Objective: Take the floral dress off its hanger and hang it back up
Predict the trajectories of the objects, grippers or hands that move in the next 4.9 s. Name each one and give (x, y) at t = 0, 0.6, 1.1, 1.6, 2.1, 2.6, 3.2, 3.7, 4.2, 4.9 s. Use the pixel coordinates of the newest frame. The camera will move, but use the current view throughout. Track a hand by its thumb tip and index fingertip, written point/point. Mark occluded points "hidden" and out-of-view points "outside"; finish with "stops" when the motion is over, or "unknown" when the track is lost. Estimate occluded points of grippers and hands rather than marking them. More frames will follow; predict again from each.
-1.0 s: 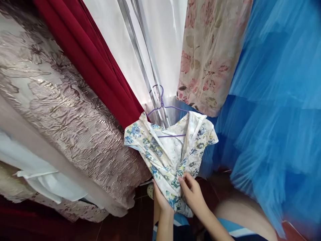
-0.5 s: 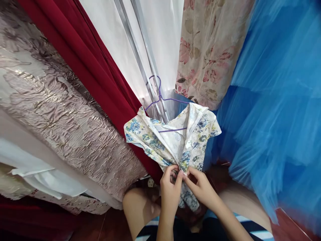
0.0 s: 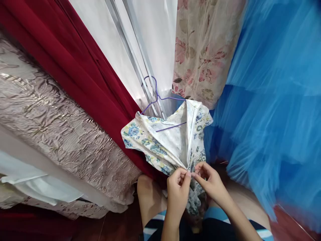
white dress with blue floral print: (173, 151) (173, 147) (173, 148) (172, 143) (170, 145) (169, 139) (187, 151) (192, 161) (199, 173) (163, 152)
left hand: (190, 172)/(191, 179) (175, 150)/(174, 155) (159, 113)/(159, 117) (173, 126)/(174, 132) (168, 127)/(172, 121) (132, 103)/(129, 99) (163, 144)/(161, 143) (184, 153)/(193, 152) (164, 176)/(162, 180) (136, 125)/(142, 124)
right hand: (192, 174)/(194, 173) (186, 178)/(187, 181) (192, 182)/(194, 186) (177, 130)/(174, 133) (172, 127)/(173, 132) (176, 137)/(179, 141) (184, 160)/(182, 155) (186, 173)/(182, 167) (213, 142)/(211, 136) (183, 133)/(185, 133)

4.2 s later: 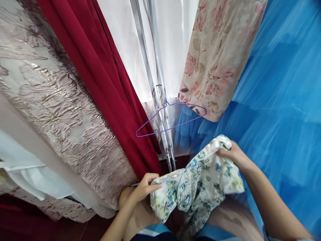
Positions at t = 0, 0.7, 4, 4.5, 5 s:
white dress with blue floral print: (198, 184) (165, 157) (156, 159) (158, 166) (163, 163)
purple wire hanger: (168, 109) (168, 109) hidden hidden (161, 111)
left hand: (162, 183)/(158, 187) (142, 127)/(147, 127) unknown
right hand: (215, 153)/(213, 148) (186, 141)/(188, 141) (191, 194)/(185, 195) (178, 184)/(180, 186) (187, 178)/(192, 185)

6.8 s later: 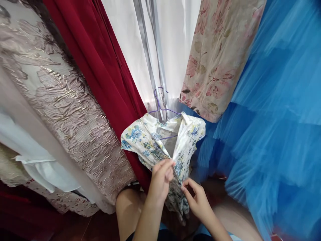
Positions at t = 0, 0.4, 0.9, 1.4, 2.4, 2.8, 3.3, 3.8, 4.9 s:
white dress with blue floral print: (168, 153) (173, 152) (170, 156) (166, 155) (161, 152) (163, 145) (178, 180) (180, 179) (157, 164)
left hand: (175, 161)/(174, 166) (163, 114)/(164, 118) (168, 130)/(169, 133) (164, 132)/(167, 133) (155, 116)/(154, 117) (117, 131)/(112, 132) (171, 152)/(171, 152) (155, 172)/(153, 175) (119, 136)/(125, 133)
right hand: (183, 187)/(183, 191) (189, 189)/(189, 194) (170, 126)/(169, 132) (166, 126)/(167, 133) (161, 129)/(165, 135) (171, 152)/(174, 157) (165, 166)/(167, 167) (194, 132)/(194, 136) (178, 140)/(182, 146)

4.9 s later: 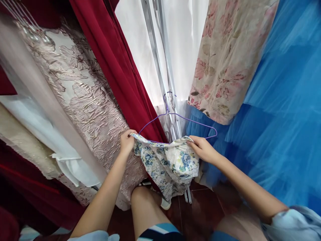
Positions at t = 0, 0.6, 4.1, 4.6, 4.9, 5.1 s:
white dress with blue floral print: (168, 164) (171, 168) hidden (173, 163) (175, 161) (177, 162)
purple wire hanger: (169, 117) (169, 117) hidden hidden (176, 111) (176, 111)
left hand: (133, 137)/(137, 134) (143, 128)/(145, 129) unknown

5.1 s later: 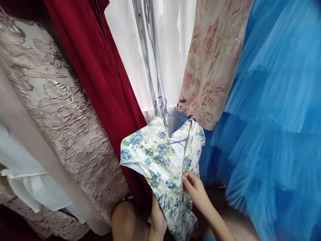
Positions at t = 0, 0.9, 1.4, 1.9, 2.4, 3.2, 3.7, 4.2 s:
white dress with blue floral print: (167, 171) (171, 161) (170, 162) (170, 159) (165, 148) (188, 156) (191, 169) (199, 179)
left hand: (151, 190)/(162, 179) (181, 196)/(184, 202) (184, 200)/(188, 199) (168, 133)/(170, 134) (122, 123)/(125, 126) (176, 152)/(177, 142) (184, 168)/(196, 161) (186, 162)/(193, 158)
right hand: (183, 176)/(184, 184) (177, 159)/(180, 170) (170, 129)/(170, 136) (172, 135)/(174, 139) (173, 153)/(175, 156) (174, 161)/(171, 158) unknown

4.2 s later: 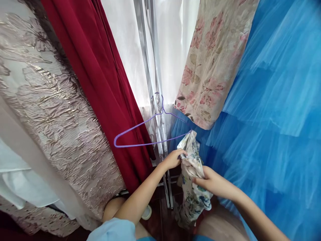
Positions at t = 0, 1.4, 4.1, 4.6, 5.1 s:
white dress with blue floral print: (193, 177) (157, 166) hidden hidden (154, 169)
left hand: (181, 160)/(188, 156) (130, 135)/(129, 135) unknown
right hand: (193, 179)/(191, 178) (175, 148)/(173, 149) unknown

